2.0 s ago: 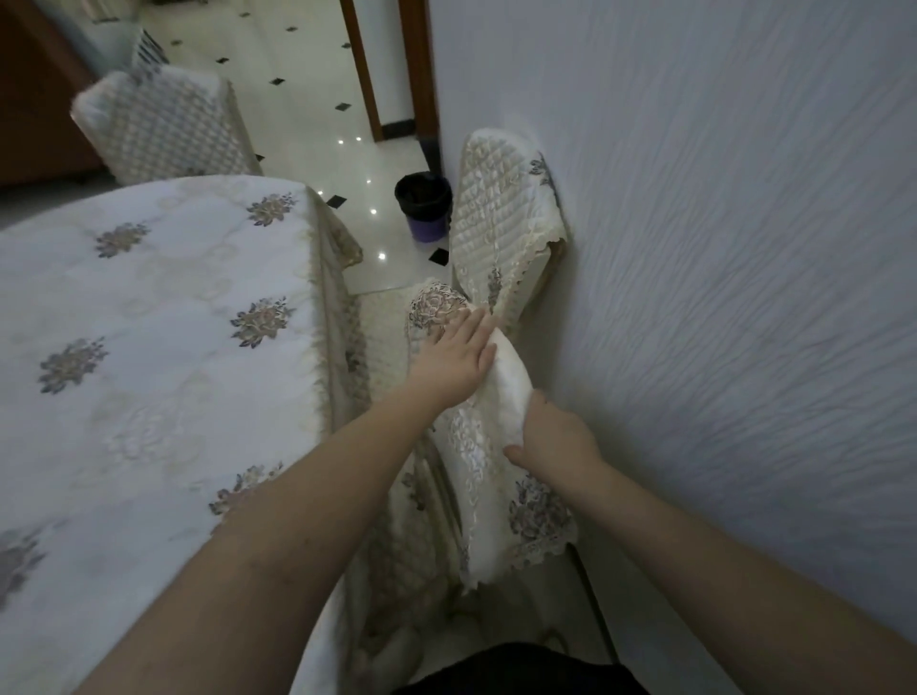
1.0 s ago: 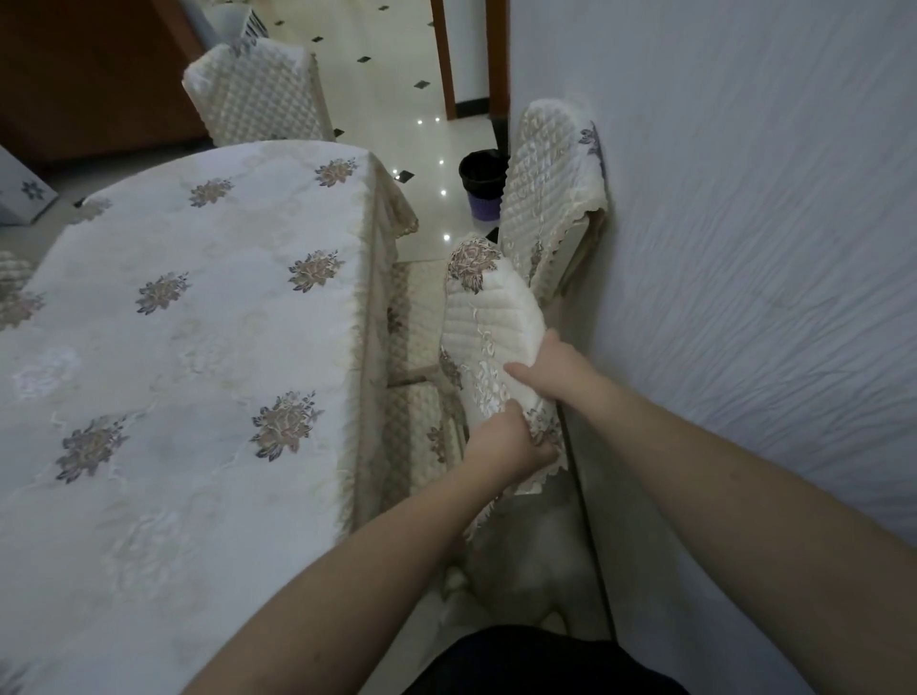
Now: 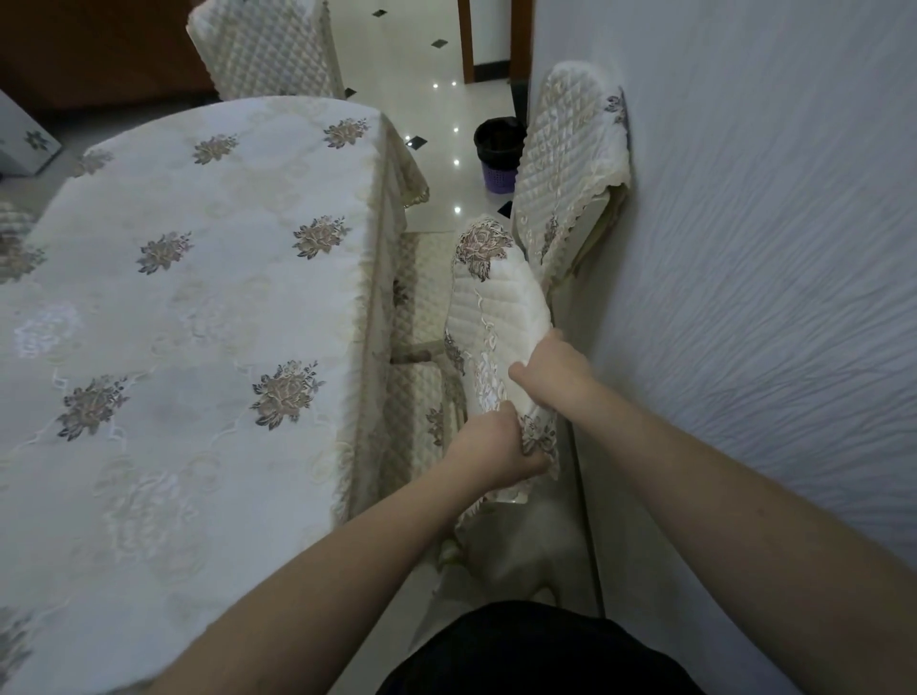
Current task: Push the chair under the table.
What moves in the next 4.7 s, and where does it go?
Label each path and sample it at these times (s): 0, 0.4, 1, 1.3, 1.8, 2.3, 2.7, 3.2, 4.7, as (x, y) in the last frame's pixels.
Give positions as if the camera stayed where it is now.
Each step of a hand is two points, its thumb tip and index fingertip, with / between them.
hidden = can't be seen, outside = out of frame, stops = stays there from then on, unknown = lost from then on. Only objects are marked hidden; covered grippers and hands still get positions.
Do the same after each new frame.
dining chair with quilted cream cover: (480, 365) (483, 358) (483, 369) (481, 380) (464, 396) (459, 415) (463, 411) (465, 403) (401, 526)
left hand: (540, 448)/(507, 428) (548, 444)/(512, 414) (548, 459)/(500, 407) (541, 478)/(503, 441) (538, 493)/(496, 438) (534, 506)/(497, 460) (529, 511)/(499, 459) (530, 512)/(493, 449) (313, 576)/(324, 461)
right hand: (518, 364)/(556, 340) (522, 362)/(556, 341) (512, 361)/(556, 335) (509, 392)/(529, 391) (511, 403)/(529, 413) (511, 412)/(530, 420) (513, 405)/(536, 411) (515, 398)/(545, 397) (504, 520)/(532, 468)

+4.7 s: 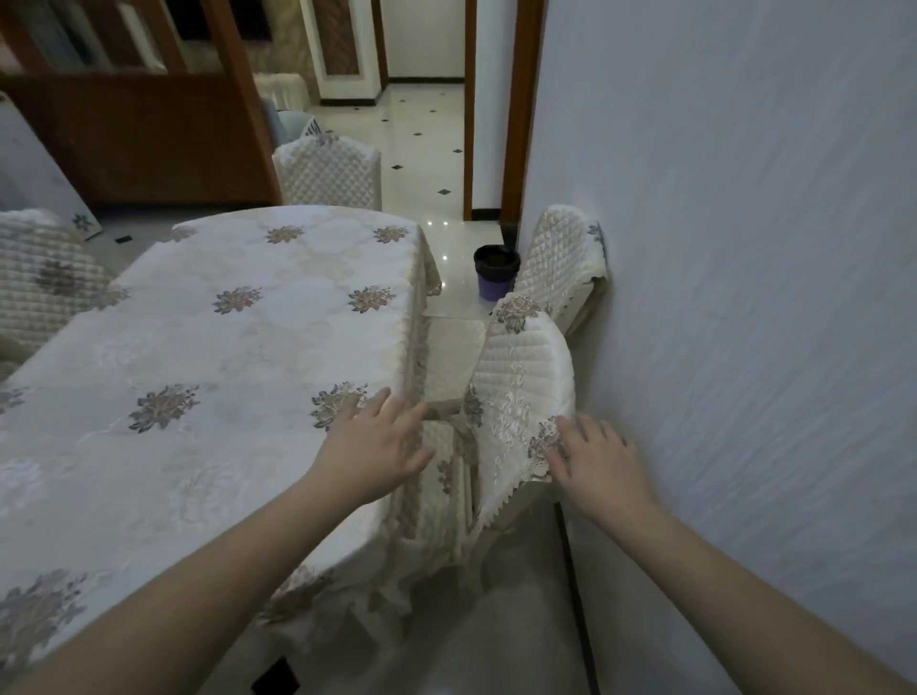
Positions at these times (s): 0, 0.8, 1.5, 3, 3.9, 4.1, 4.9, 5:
left hand: (435, 448)/(427, 397) (100, 561)/(74, 470) unknown
right hand: (549, 444)/(563, 421) (271, 451)/(277, 402) outside unknown

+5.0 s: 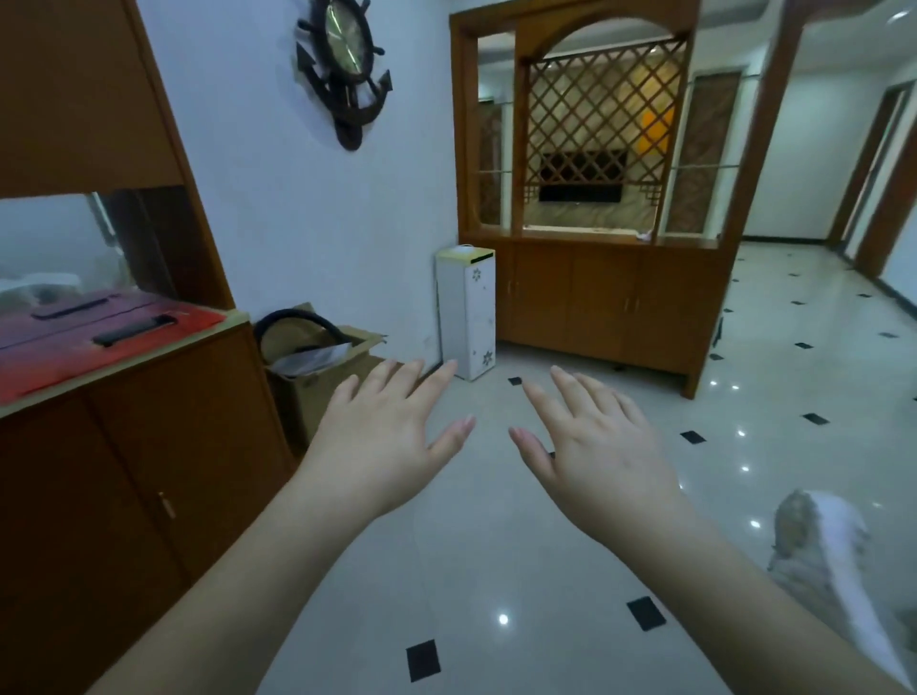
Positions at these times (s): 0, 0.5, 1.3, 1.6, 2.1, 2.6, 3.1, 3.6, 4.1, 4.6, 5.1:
left hand: (471, 407)/(454, 346) (497, 311)/(493, 282) (705, 266)/(710, 245) (735, 254)/(740, 234) (765, 235)/(773, 219) (884, 237)/(896, 226) outside outside outside outside outside
right hand: (511, 422)/(524, 369) (526, 325)/(541, 297) (717, 278)/(738, 264) (749, 265)/(768, 253) (780, 246)/(799, 238) (896, 242)/outside outside outside outside outside outside

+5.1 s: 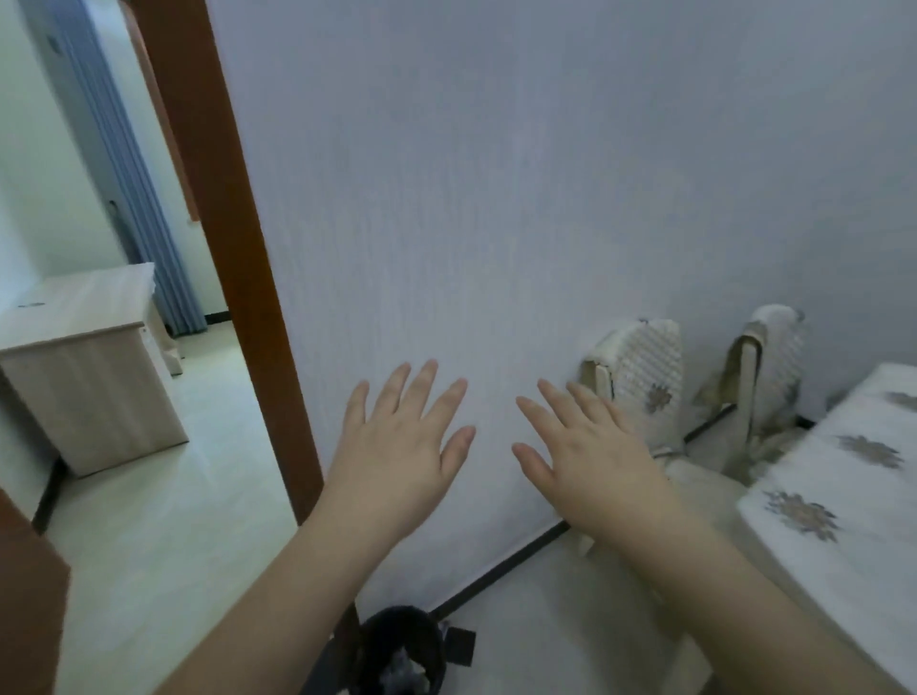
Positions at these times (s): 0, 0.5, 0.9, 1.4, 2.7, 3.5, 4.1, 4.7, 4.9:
dining chair with quilted cream cover: (645, 394) (645, 394) (645, 394) (645, 394) (645, 394) (633, 392) (631, 399) (659, 413) (667, 420)
left hand: (475, 421)/(464, 364) (594, 321)/(593, 299) (627, 297)/(626, 280) (627, 283)/(626, 278) (625, 325)/(616, 321) (624, 347)/(616, 331) (618, 343)/(611, 337) (648, 356)/(638, 354) (662, 362)/(652, 357)
right hand: (518, 440)/(517, 390) (625, 328)/(636, 303) (654, 292)/(669, 269) (654, 285)/(669, 273) (638, 301)/(644, 286) (641, 326)/(639, 316) (645, 329)/(640, 321) (674, 341)/(671, 335) (686, 345)/(684, 342)

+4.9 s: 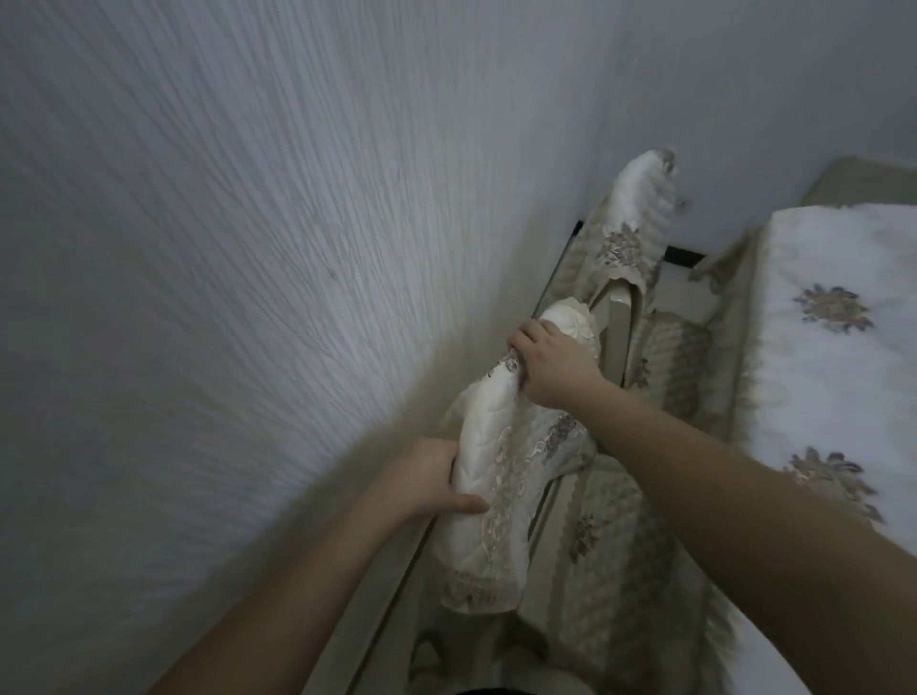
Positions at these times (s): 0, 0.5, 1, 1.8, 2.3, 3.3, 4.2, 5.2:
dining chair with quilted cream cover: (519, 456) (543, 455) (550, 453) (559, 451) (556, 459) (568, 441) stops
left hand: (490, 504)/(465, 475) (519, 504)/(495, 474) (531, 508)/(501, 471) (548, 518)/(530, 470) (535, 511)/(505, 509) (515, 543)/(514, 522) (556, 448)/(541, 395) (555, 444)/(538, 395)
right hand: (525, 375)/(517, 354) (555, 368)/(540, 343) (563, 363)/(548, 341) (571, 373)/(556, 345) (509, 405)/(575, 387) (497, 447)/(570, 416) (500, 551)/(556, 495) (497, 546)/(556, 494)

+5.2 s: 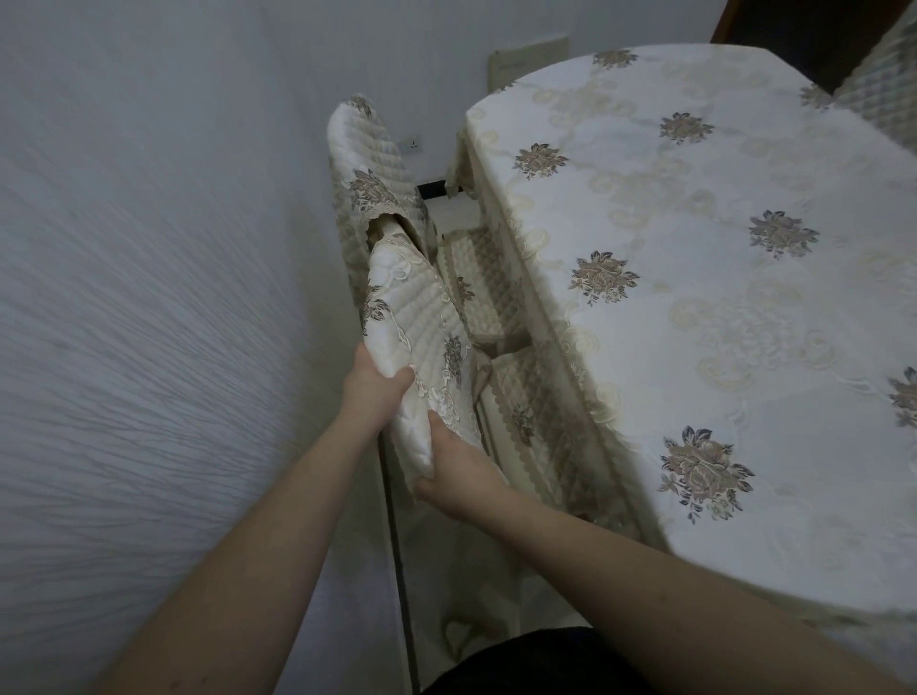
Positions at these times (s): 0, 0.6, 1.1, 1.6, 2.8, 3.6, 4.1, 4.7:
dining chair with quilted cream cover: (430, 365) (421, 357) (425, 361) (431, 362) (472, 389) stops
left hand: (411, 368)/(375, 343) (412, 369)/(368, 342) (420, 376)/(385, 338) (430, 379)/(392, 340) (457, 444)/(417, 428) (453, 445)/(416, 434) (451, 450)/(417, 445) (449, 448)/(417, 443)
right hand: (416, 475)/(436, 404) (414, 483)/(431, 406) (423, 481)/(436, 405) (432, 483)/(445, 409) (498, 541)/(491, 474) (490, 551)/(484, 477) (494, 552)/(486, 479) (486, 551)/(481, 477)

